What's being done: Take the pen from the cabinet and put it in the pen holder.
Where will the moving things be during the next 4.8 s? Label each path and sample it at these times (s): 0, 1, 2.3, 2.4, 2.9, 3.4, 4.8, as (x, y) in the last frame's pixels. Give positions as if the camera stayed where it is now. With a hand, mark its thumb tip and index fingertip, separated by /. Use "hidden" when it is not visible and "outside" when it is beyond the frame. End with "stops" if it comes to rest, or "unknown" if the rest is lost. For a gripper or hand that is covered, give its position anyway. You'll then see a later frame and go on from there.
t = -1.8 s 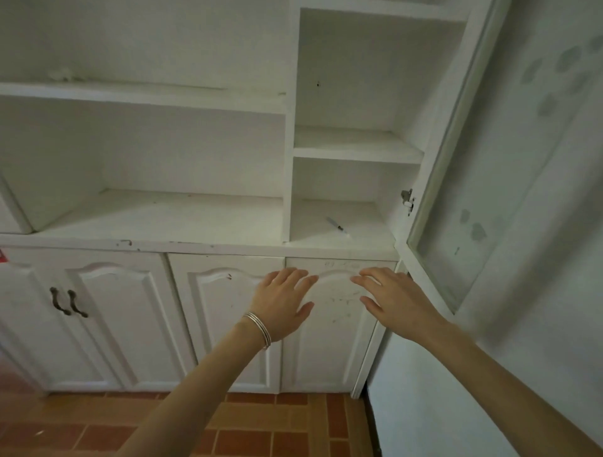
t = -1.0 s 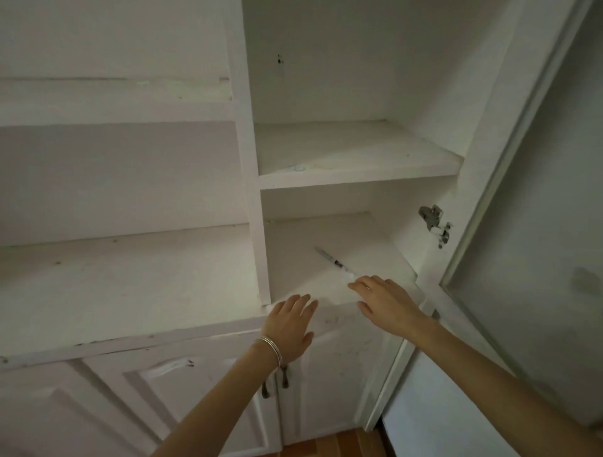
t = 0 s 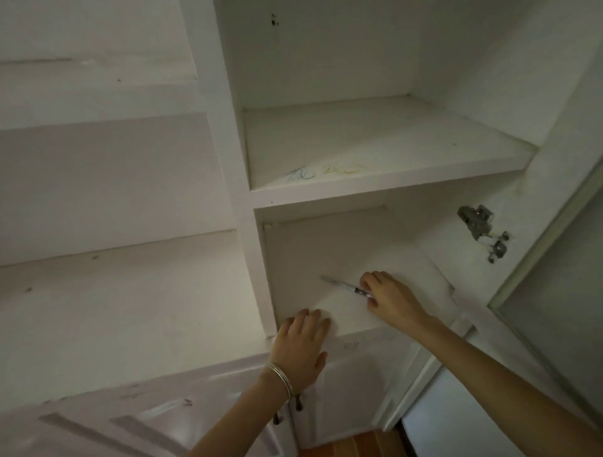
left hand: (324, 376)/(325, 334) outside unknown

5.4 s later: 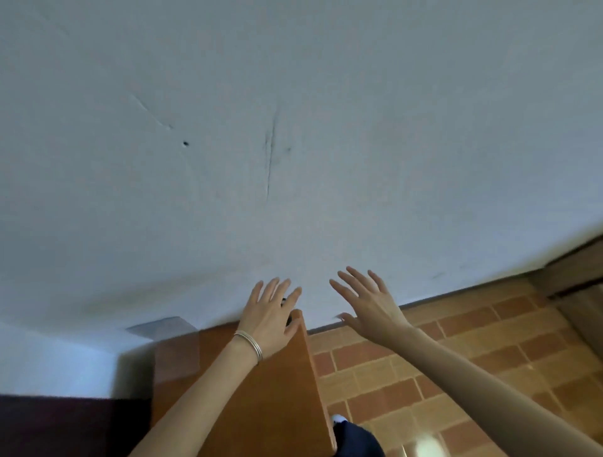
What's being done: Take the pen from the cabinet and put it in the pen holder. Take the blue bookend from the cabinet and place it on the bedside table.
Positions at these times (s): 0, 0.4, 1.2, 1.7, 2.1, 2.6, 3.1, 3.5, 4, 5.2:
left hand: (295, 320)/(293, 294) (463, 364)/(462, 330) unknown
right hand: (344, 325)/(335, 287) (508, 412)/(530, 361) unknown

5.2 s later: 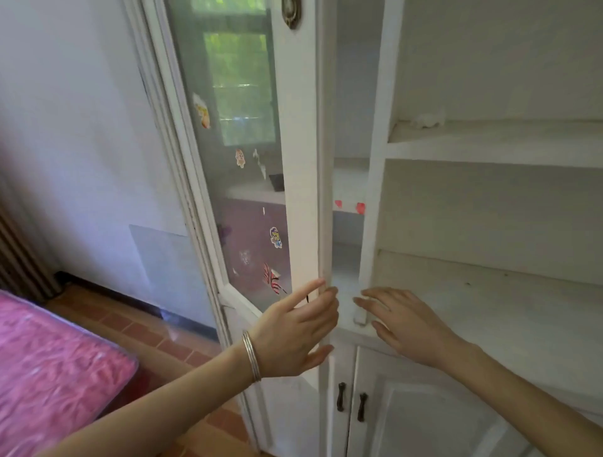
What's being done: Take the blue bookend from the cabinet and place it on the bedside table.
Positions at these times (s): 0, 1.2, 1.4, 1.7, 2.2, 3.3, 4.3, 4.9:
blue bookend: (311, 243) (311, 243) (311, 243) (311, 243) (311, 243) (306, 251) (252, 454) outside
white glass cabinet door with stickers: (254, 155) (24, 171) (38, 179) (38, 179) (38, 179) (38, 179) (38, 179) hidden
left hand: (327, 341)/(320, 310) (2, 418)/(16, 375) (31, 418)/(32, 371) (107, 398)/(114, 351) (249, 329)/(252, 304) (260, 298)/(264, 284) (213, 402)/(204, 406) outside
right hand: (376, 321)/(360, 302) (219, 424)/(200, 384) (215, 413)/(195, 376) (242, 378)/(232, 349) (329, 308)/(312, 287) (302, 262)/(301, 261) (266, 400)/(272, 397) unknown

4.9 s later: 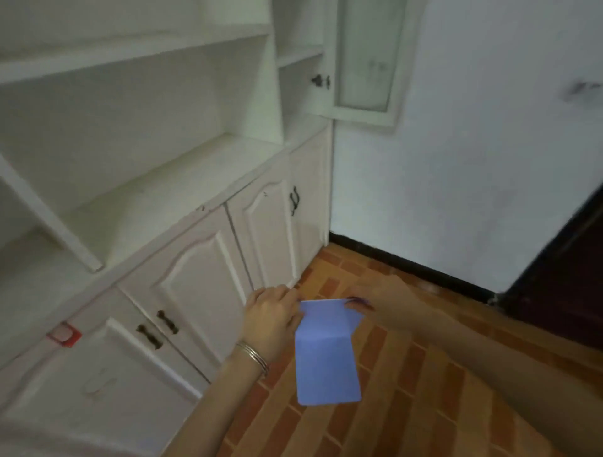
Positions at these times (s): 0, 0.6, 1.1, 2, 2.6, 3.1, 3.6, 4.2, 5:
blue bookend: (327, 347) outside outside outside outside outside outside outside outside
left hand: (299, 312)/(297, 309) outside outside outside outside outside outside outside outside
right hand: (349, 303)/(346, 303) outside outside outside outside outside outside outside outside

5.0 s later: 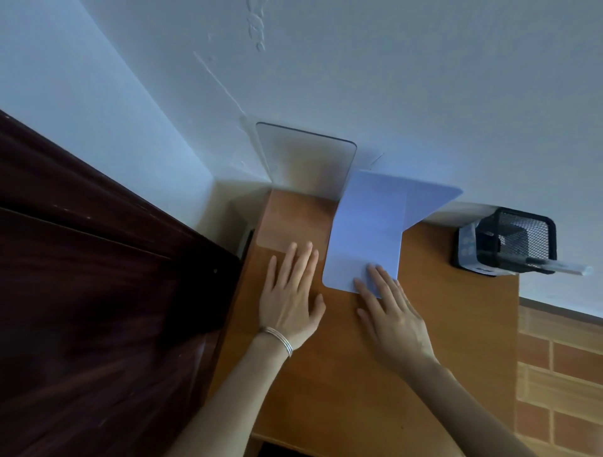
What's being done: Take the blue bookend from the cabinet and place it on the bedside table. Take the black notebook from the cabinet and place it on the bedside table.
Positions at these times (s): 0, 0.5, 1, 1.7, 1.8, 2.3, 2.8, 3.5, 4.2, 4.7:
blue bookend: (372, 224) (380, 204) (382, 203) hidden hidden hidden hidden hidden hidden hidden
right hand: (363, 299)/(361, 281) (360, 285)/(362, 264) (355, 277)/(356, 246) unknown

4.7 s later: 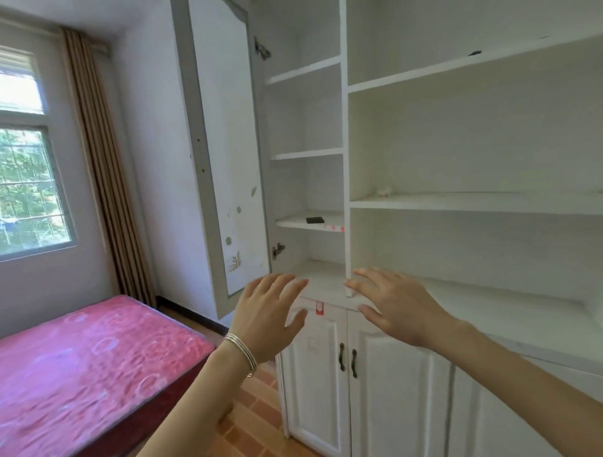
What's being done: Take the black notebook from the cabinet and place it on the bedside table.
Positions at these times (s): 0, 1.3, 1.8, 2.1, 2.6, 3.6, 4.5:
small black notebook: (315, 220) (315, 220) (312, 217) (310, 218) (310, 221) (238, 284) outside
left hand: (306, 309)/(303, 286) (285, 233)/(286, 226) (297, 233)/(298, 225) (300, 231)/(299, 221) (304, 226)/(305, 225) (221, 294)/(220, 293) unknown
right hand: (363, 306)/(353, 288) (309, 228)/(307, 221) (309, 227)/(311, 214) (310, 225)/(308, 218) (314, 228)/(311, 227) (241, 274)/(238, 270) outside

